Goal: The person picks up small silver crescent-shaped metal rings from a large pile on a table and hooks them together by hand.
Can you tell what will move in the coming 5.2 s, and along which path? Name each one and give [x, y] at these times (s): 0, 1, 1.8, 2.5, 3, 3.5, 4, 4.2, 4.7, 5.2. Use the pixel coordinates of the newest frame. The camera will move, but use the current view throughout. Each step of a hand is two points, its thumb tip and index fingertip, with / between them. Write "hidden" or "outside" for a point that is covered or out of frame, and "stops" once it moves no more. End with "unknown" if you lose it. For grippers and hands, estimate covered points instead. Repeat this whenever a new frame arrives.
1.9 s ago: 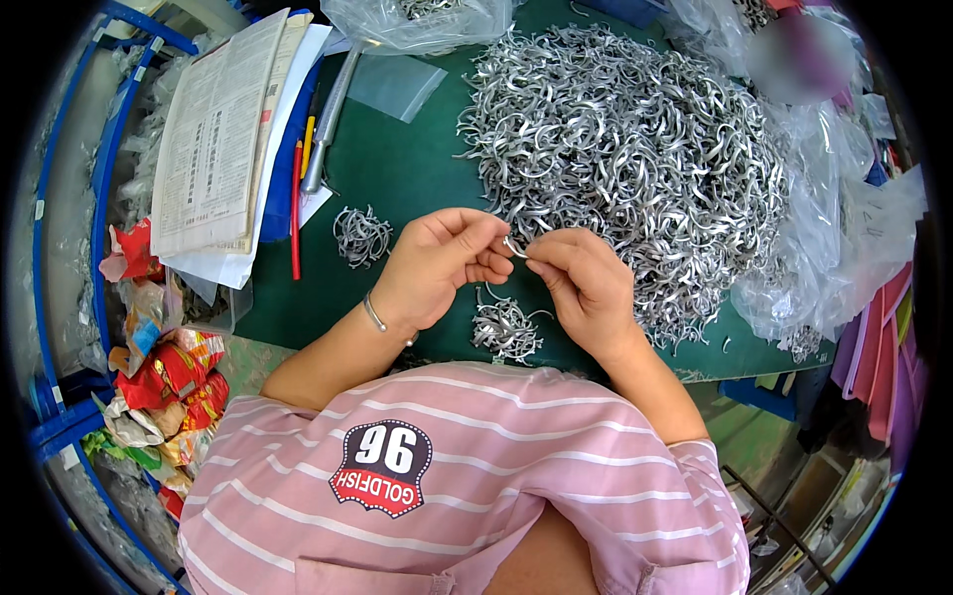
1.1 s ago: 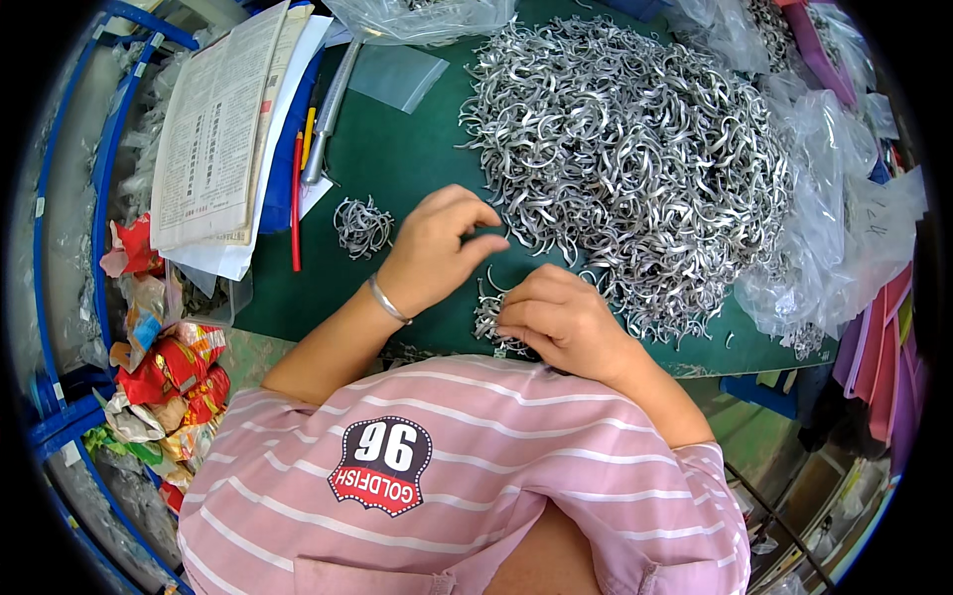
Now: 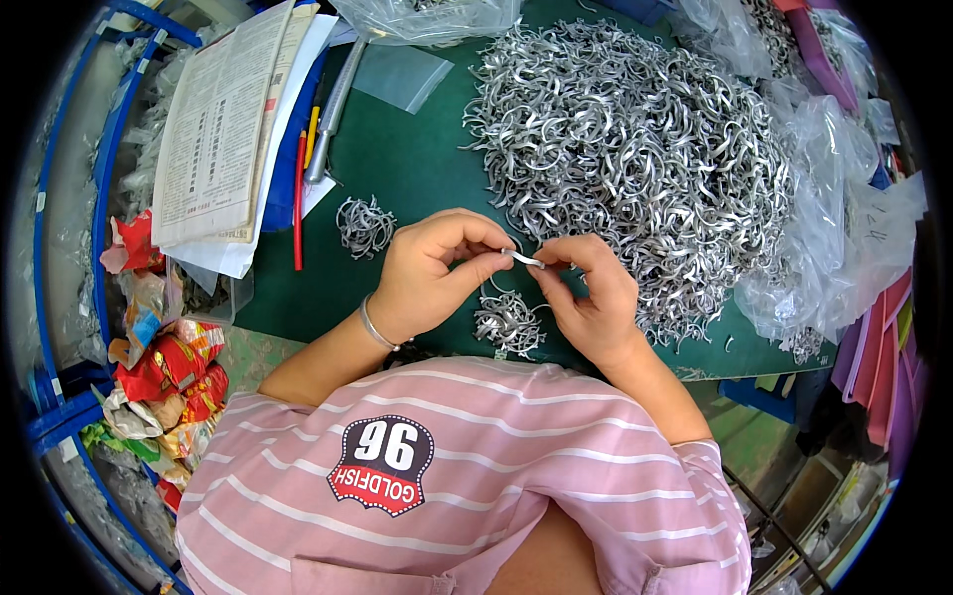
silver crescent metal piece: hidden [519, 235] [531, 264] [625, 273] hidden hidden hidden hidden hidden hidden
silver crescent metal piece: hidden hidden hidden hidden [501, 199] [541, 245] [527, 255] [405, 193] hidden hidden
left hand: [497, 262]/[500, 245] [504, 238]/[502, 228] [503, 260]/[510, 252] [519, 216]/[514, 198] [493, 207]/[489, 200] [528, 264]/[534, 223] [507, 260]/[515, 236] [395, 197]/[393, 192] [431, 187]/[426, 178] [459, 181]/[449, 181]
right hand: [537, 268]/[544, 255] [550, 263]/[551, 248] [535, 274]/[547, 245] [627, 279]/[637, 271] [786, 280]/[791, 274] [548, 267]/[551, 253] [541, 271]/[534, 257] [536, 263]/[533, 250] stops

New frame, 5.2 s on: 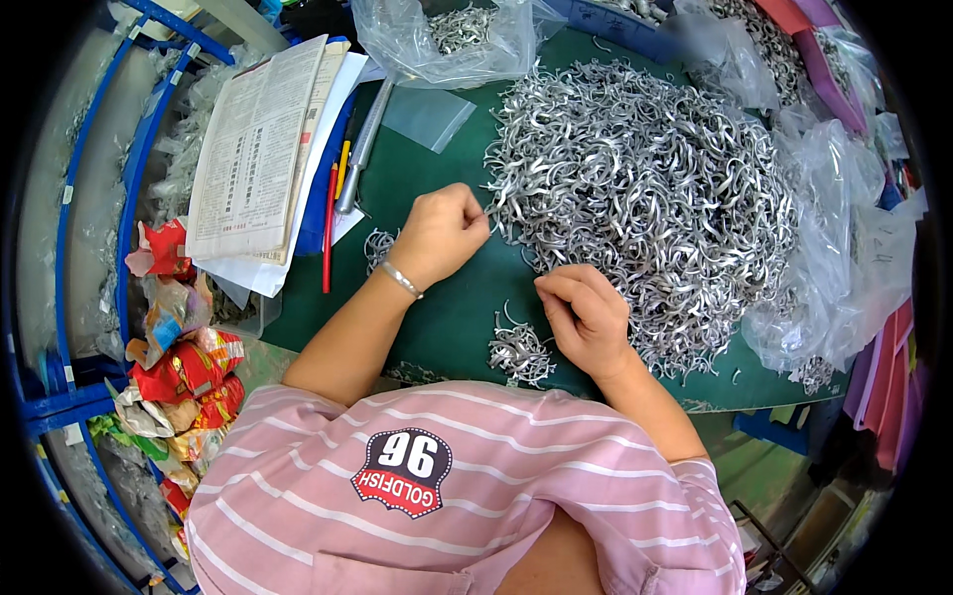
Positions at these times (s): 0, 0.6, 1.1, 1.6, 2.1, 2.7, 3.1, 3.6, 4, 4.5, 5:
silver crescent metal piece: [490, 210] [532, 279] [530, 285] [539, 297] hidden hidden hidden hidden hidden hidden hidden
silver crescent metal piece: hidden hidden hidden hidden hidden hidden hidden [525, 280] [533, 283] [493, 250] [447, 231]
left hand: [480, 218]/[470, 217] [527, 283]/[521, 265] [527, 295]/[526, 264] [520, 293]/[527, 279] [459, 208]/[461, 201] [505, 241]/[508, 218] [503, 246]/[503, 234] [522, 265]/[523, 270] [511, 266]/[513, 271] [469, 253]/[464, 249] [449, 229]/[447, 217]
right hand: [546, 293]/[543, 281] [542, 291]/[547, 278] [541, 292]/[544, 283] [568, 300]/[571, 293] [793, 312]/[800, 306] [581, 277]/[581, 264] [555, 277]/[553, 265] [536, 290]/[542, 279] [549, 287]/[550, 278] [547, 287]/[561, 279] [555, 281]/[559, 277]

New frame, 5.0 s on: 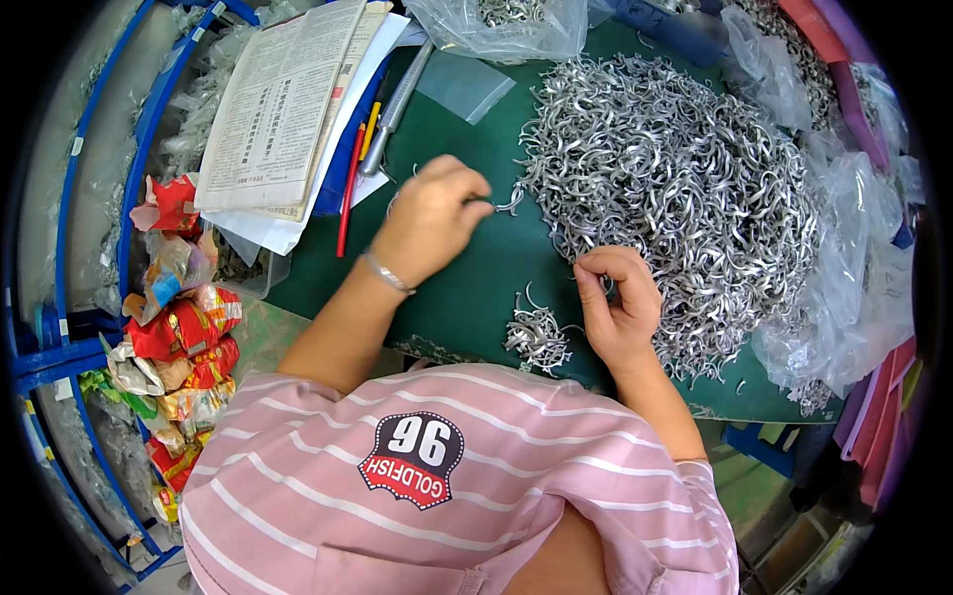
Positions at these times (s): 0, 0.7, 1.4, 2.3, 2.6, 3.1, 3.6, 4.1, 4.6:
silver crescent metal piece: [477, 205] [421, 178] stops
silver crescent metal piece: [503, 208] [558, 236] [564, 272] hidden hidden hidden hidden hidden hidden
silver crescent metal piece: hidden hidden hidden [524, 226] [547, 239] [558, 263] [520, 312] hidden hidden
silver crescent metal piece: hidden [515, 193] [515, 193] [515, 193] [515, 193] [515, 193] [527, 210] [568, 265] [467, 209]
left hand: [476, 203]/[475, 191] [530, 237]/[535, 234] [546, 263]/[550, 253] [487, 225]/[492, 215] [526, 245]/[526, 240] [524, 230]/[529, 227] [513, 213]/[511, 208] [541, 244]/[550, 252] [456, 217]/[451, 211]
right hand: [581, 269]/[587, 265] [573, 263]/[580, 245] [563, 276]/[582, 253] [566, 275]/[570, 266] [570, 270]/[573, 259] [554, 284]/[565, 274] [530, 318]/[537, 308] [564, 276]/[573, 269] [559, 282]/[564, 275]

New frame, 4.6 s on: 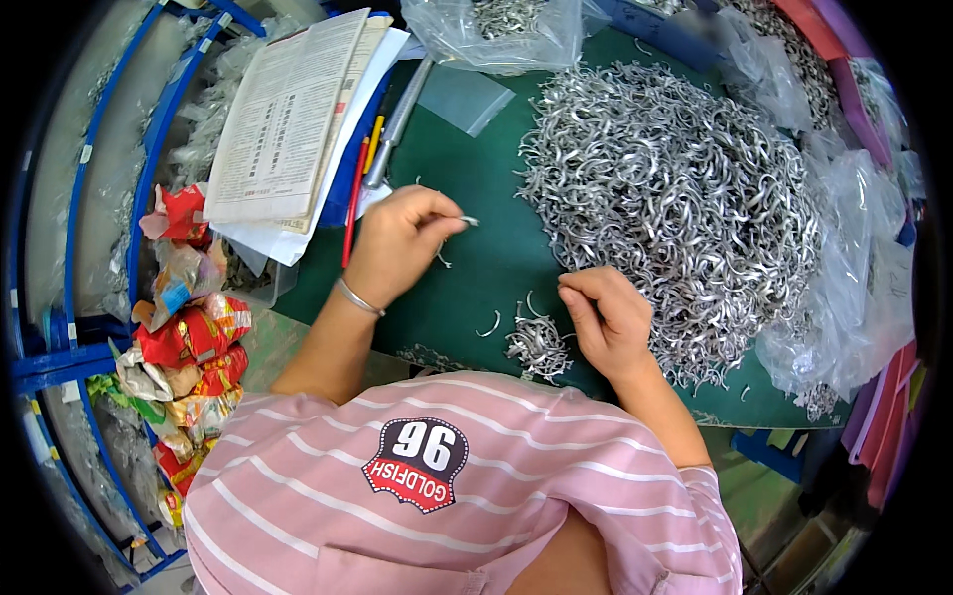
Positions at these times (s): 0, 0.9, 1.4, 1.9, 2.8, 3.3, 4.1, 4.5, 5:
silver crescent metal piece: hidden [517, 217] [511, 240] [547, 265] [548, 260] [558, 279] hidden hidden hidden
silver crescent metal piece: hidden hidden hidden hidden hidden hidden [509, 236] [511, 235] [558, 269]
left hand: [459, 228]/[454, 222] [506, 217]/[503, 210] [500, 238]/[495, 234] [535, 271]/[530, 267] [526, 263]/[513, 255] [538, 264]/[542, 249] [472, 212]/[470, 203] [508, 223]/[510, 215] [544, 275]/[549, 250]
right hand: [559, 291]/[564, 283] [561, 288]/[566, 281] [560, 287]/[565, 278] [555, 282]/[567, 262] [561, 280]/[567, 263] [565, 283]/[571, 267] [578, 279]/[577, 272] [575, 280]/[576, 267] [564, 283]/[566, 269]

